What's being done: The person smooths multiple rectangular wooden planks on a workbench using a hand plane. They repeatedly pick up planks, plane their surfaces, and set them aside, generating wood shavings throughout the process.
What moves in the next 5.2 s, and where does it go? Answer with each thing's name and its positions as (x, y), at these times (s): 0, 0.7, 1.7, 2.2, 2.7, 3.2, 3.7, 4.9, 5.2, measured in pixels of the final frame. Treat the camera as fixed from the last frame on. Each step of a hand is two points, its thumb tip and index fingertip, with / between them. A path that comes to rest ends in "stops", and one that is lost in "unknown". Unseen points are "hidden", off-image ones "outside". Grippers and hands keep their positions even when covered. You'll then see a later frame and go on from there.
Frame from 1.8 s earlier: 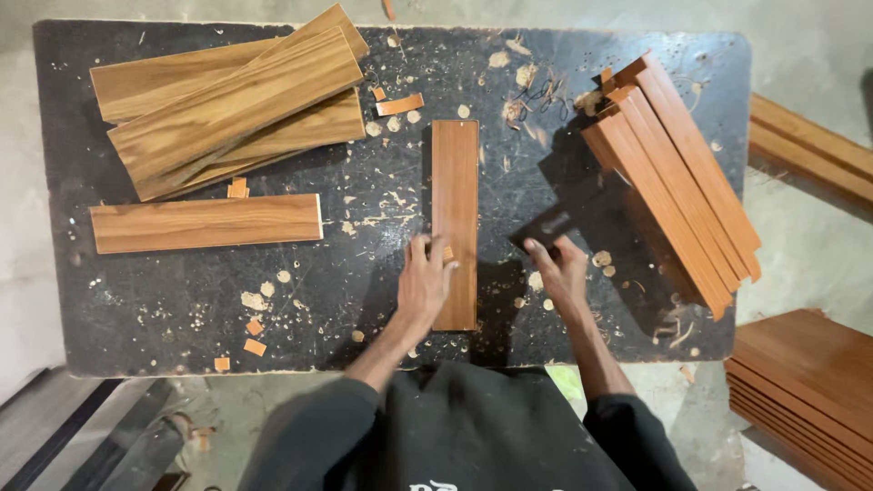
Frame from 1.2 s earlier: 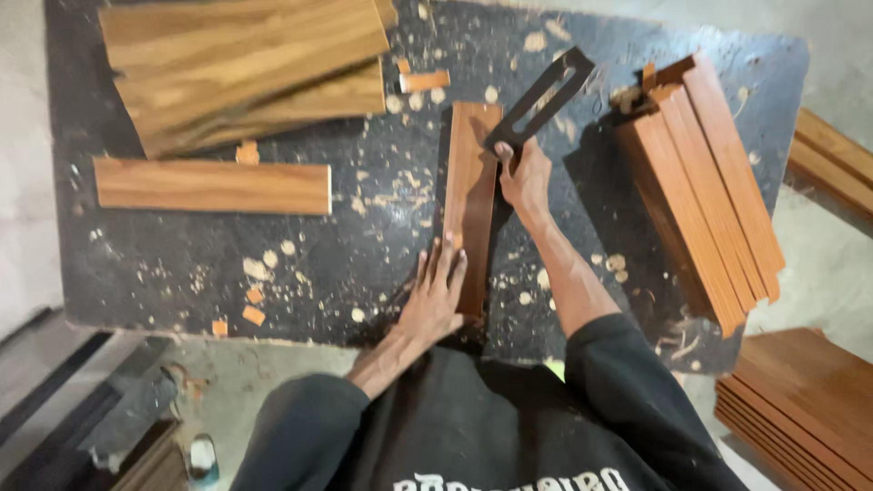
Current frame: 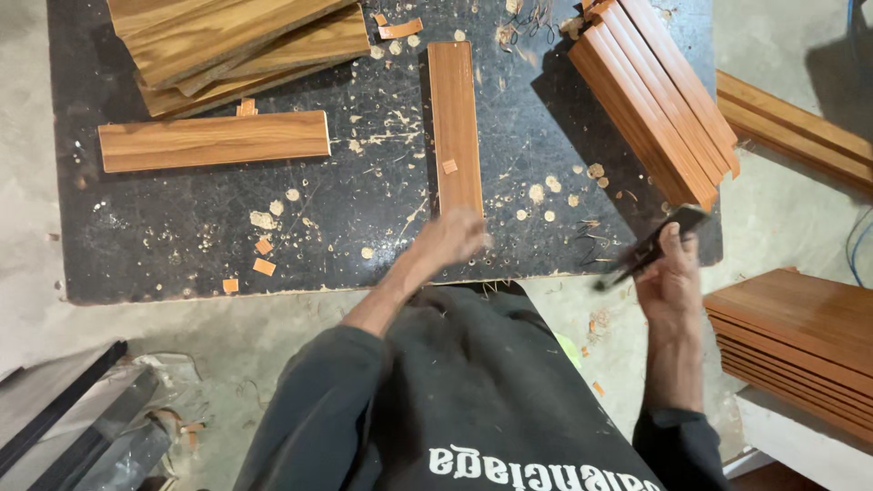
dark slotted plane blade: (651, 248) (496, 238) (507, 256) (500, 251) (508, 254) (491, 174) (482, 78) (537, 200) (504, 209)
orange-brown wooden plank: (456, 136) (444, 130) (451, 127) (448, 134) (453, 127) (443, 112) (446, 118) (450, 144) (381, 187)
left hand: (487, 239)/(480, 226) (472, 165)/(451, 128) (479, 239)/(476, 237) (445, 174)/(442, 157) (446, 156)/(444, 156) (449, 56)/(452, 47) (453, 42)/(461, 36) (479, 158)/(455, 102) (388, 214)/(411, 168)
right hand: (672, 231)/(668, 228) (476, 246)/(476, 221) (478, 266)/(501, 231) (487, 261)/(493, 221) (494, 258)/(503, 221) (465, 166)/(493, 140) (445, 76)/(473, 66) (521, 191)/(549, 179) (487, 204)/(508, 185)

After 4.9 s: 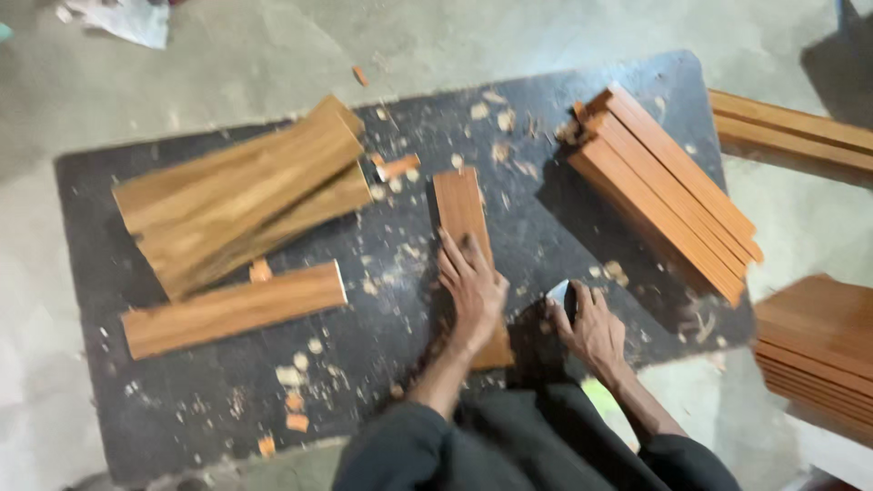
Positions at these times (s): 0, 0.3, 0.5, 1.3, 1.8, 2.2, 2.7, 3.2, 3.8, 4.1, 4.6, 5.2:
dark slotted plane blade: (570, 306) (538, 317) (517, 274) (499, 254) (493, 253) (479, 333) (454, 375) (425, 387) (519, 356) (502, 380) (485, 405) (478, 400)
orange-brown wooden plank: (472, 267) (410, 315) (403, 283) (410, 281) (411, 300) (393, 361) (363, 434) (360, 454) (381, 456) (381, 455) outside (192, 467)
left hand: (503, 272)/(470, 228) (423, 338)/(436, 288) (439, 290)/(428, 249) (474, 251)/(472, 231) (476, 255)/(474, 241) (427, 304)/(426, 296) (317, 481)/(308, 466) (360, 475)/(341, 471) (372, 455)/(370, 463) (434, 426)/(384, 400) (400, 451)/(372, 406) (289, 379)/(305, 364)
right hand: (553, 301)/(576, 279) (521, 316)/(536, 289) (498, 271)/(516, 243) (485, 268)/(491, 234) (484, 261)/(487, 232) (472, 349)/(462, 306) (421, 404)/(407, 376) (418, 420)/(379, 385) (511, 371)/(511, 327) (500, 401)/(484, 359) (479, 415)/(464, 388) (457, 414)/(440, 385)

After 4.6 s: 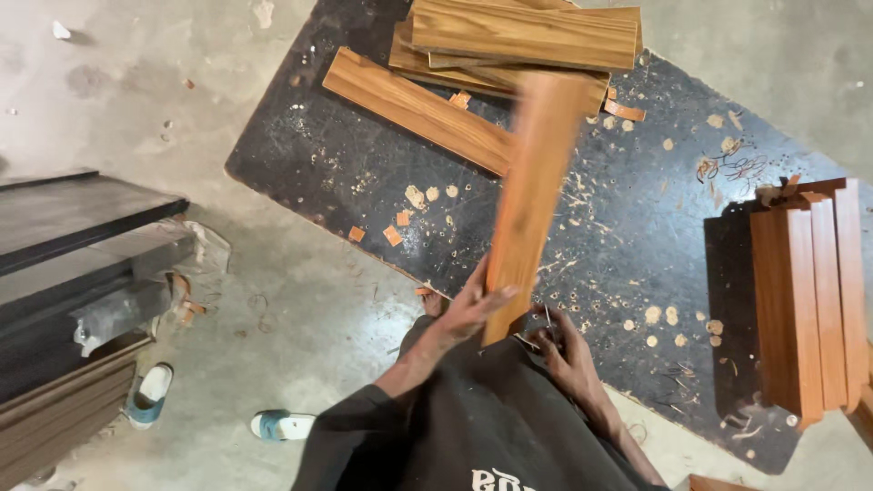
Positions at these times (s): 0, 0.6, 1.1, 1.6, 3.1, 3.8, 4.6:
dark slotted plane blade: (546, 331) (566, 318) (735, 377) (717, 378) (682, 413) (676, 392) (570, 282)
orange-brown wooden plank: (535, 205) (410, 135) (430, 130) stops
narrow dark-grained wooden plank: hidden hidden hidden (768, 345) (506, 292) (509, 258) (524, 297)
small stack of reddish planks: (786, 311) (786, 311) (766, 349) (729, 343) (714, 304) stops
left hand: (513, 284)/(506, 243) (454, 171)/(456, 178) (284, 218)/(262, 207) (381, 221)/(369, 210) (498, 326)/(488, 326) (522, 261)/(456, 240) (486, 261)/(478, 248)
right hand: (538, 332)/(538, 308) (542, 311)/(545, 284) (723, 374)/(767, 363) (704, 385)/(755, 372) (678, 372)/(686, 342) (675, 363)/(681, 338) (589, 294)/(576, 275)

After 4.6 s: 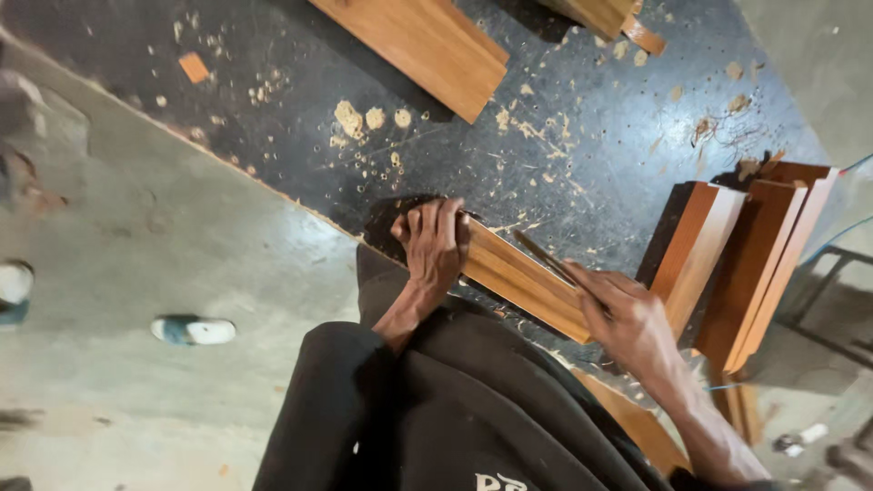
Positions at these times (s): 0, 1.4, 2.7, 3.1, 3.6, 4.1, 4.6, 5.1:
dark slotted plane blade: (562, 273) (558, 329) (552, 415) (473, 333) (474, 315) (472, 272) (479, 249) (494, 210)
narrow dark-grained wooden plank: (502, 273) (544, 281) (467, 250) (531, 290) (531, 290) (531, 290) (532, 298) (521, 304)
left hand: (464, 223)/(456, 205) (506, 230)/(515, 214) (483, 312)/(453, 276) (499, 351)/(509, 333) (449, 332)/(451, 308) (455, 306)/(462, 281) (463, 268)/(460, 254) (494, 225)/(477, 233)
right hand: (582, 293)/(572, 266) (582, 335)/(579, 320) (567, 424)/(574, 409) (522, 371)/(546, 332) (501, 279)/(525, 256) (498, 258)/(497, 242) (509, 236)/(521, 217) (506, 228)/(520, 208)

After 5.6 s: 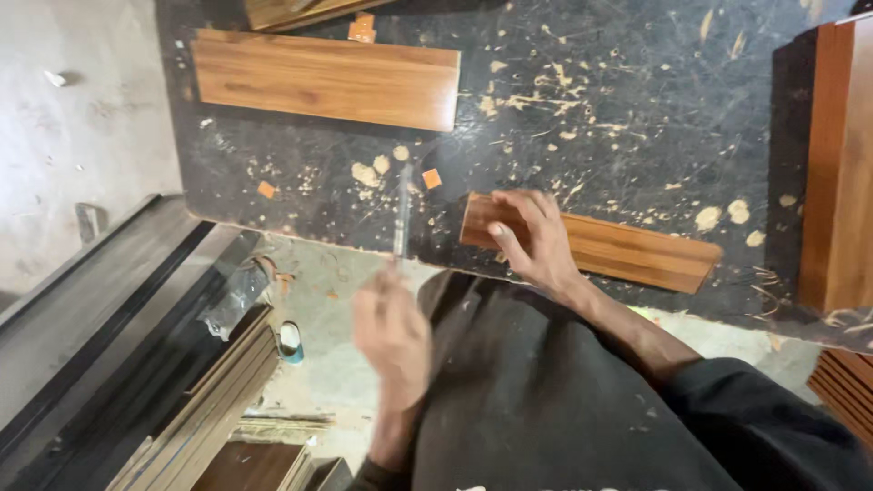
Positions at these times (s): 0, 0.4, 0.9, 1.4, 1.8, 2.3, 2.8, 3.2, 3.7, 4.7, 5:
dark slotted plane blade: (401, 232) (573, 284) (727, 256) (664, 197) (646, 262) (663, 273) (654, 235) (648, 263) (781, 415) (637, 230) (620, 220)
narrow dark-grained wooden plank: (589, 243) (555, 232) (466, 213) (462, 199) (458, 209) (467, 208) (458, 208) (463, 203) (469, 207) (464, 227) (470, 227)
left hand: (402, 279)/(398, 259) (495, 282)/(511, 229) (536, 284)/(526, 217) (562, 267)/(581, 213) (583, 305)/(593, 269) (586, 303)/(596, 257) (575, 293)/(590, 251) (580, 295)/(595, 249) (583, 308)/(624, 261) (611, 228)/(624, 211) (599, 248)/(596, 203)
right hand: (490, 224)/(495, 189) (555, 254)/(558, 245) (668, 302)/(668, 287) (612, 232)/(629, 219) (627, 279)/(638, 262) (625, 286)/(641, 277) (604, 263)/(619, 253) (607, 281)/(623, 268) outside (619, 248)/(642, 205) (613, 243)/(618, 198)

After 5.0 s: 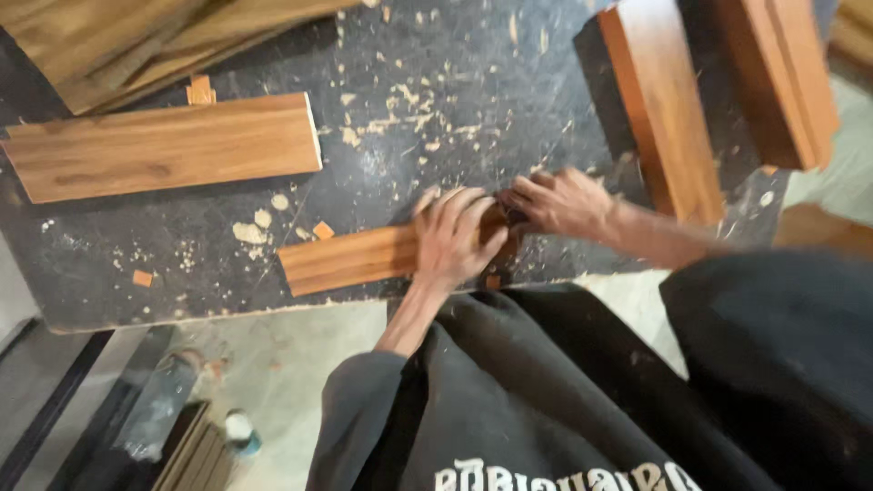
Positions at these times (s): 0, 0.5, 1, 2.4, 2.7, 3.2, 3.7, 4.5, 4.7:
dark slotted plane blade: (516, 207) (605, 272) (573, 303) hidden hidden (628, 16) (588, 18) (686, 254) (615, 301)
narrow dark-grained wooden plank: (396, 252) (488, 182) (477, 164) (549, 272) (518, 228) (489, 144) (496, 109) (493, 98) (493, 91)
left hand: (502, 239)/(484, 201) (496, 243)/(538, 223) (468, 144)/(435, 120) (630, 179)/(617, 123) (580, 300)/(598, 270) (500, 265)/(481, 205) (494, 238)/(489, 187) (503, 209)/(496, 198) (497, 124)/(478, 76)
right hand: (517, 229)/(507, 189) (585, 277)/(609, 249) (520, 274)/(540, 250) (536, 245)/(547, 209) (565, 233)/(570, 208) (551, 85)/(553, 97) (534, 70)/(544, 68) (722, 253)/(713, 251) (623, 246)/(638, 233)

